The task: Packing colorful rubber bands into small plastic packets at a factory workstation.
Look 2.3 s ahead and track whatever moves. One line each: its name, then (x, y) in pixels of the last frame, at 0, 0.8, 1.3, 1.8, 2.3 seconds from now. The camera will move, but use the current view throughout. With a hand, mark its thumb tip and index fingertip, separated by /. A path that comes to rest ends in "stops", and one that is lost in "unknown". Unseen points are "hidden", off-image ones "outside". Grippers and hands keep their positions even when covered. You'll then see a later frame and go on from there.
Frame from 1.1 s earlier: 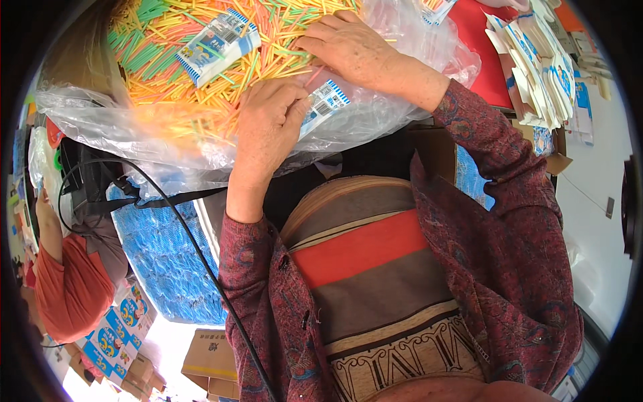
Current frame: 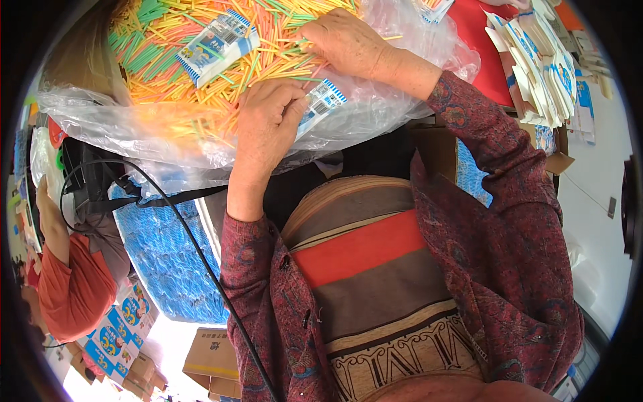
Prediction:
blue and white plastic packet: (318, 107) (319, 35) (276, 54) (254, 61) (249, 79)
small bunch of colorful bands: (304, 43) (313, 30) (320, 19) hidden hidden
left hand: (304, 101)/(300, 99) (290, 34)/(301, 25) (258, 48)/(278, 17) (240, 52)/(260, 26) (234, 70)/(253, 43)
right hand: (312, 49)/(303, 39) (302, 54)/(294, 42) outside/(292, 15) outside (357, 56)/(342, 38)

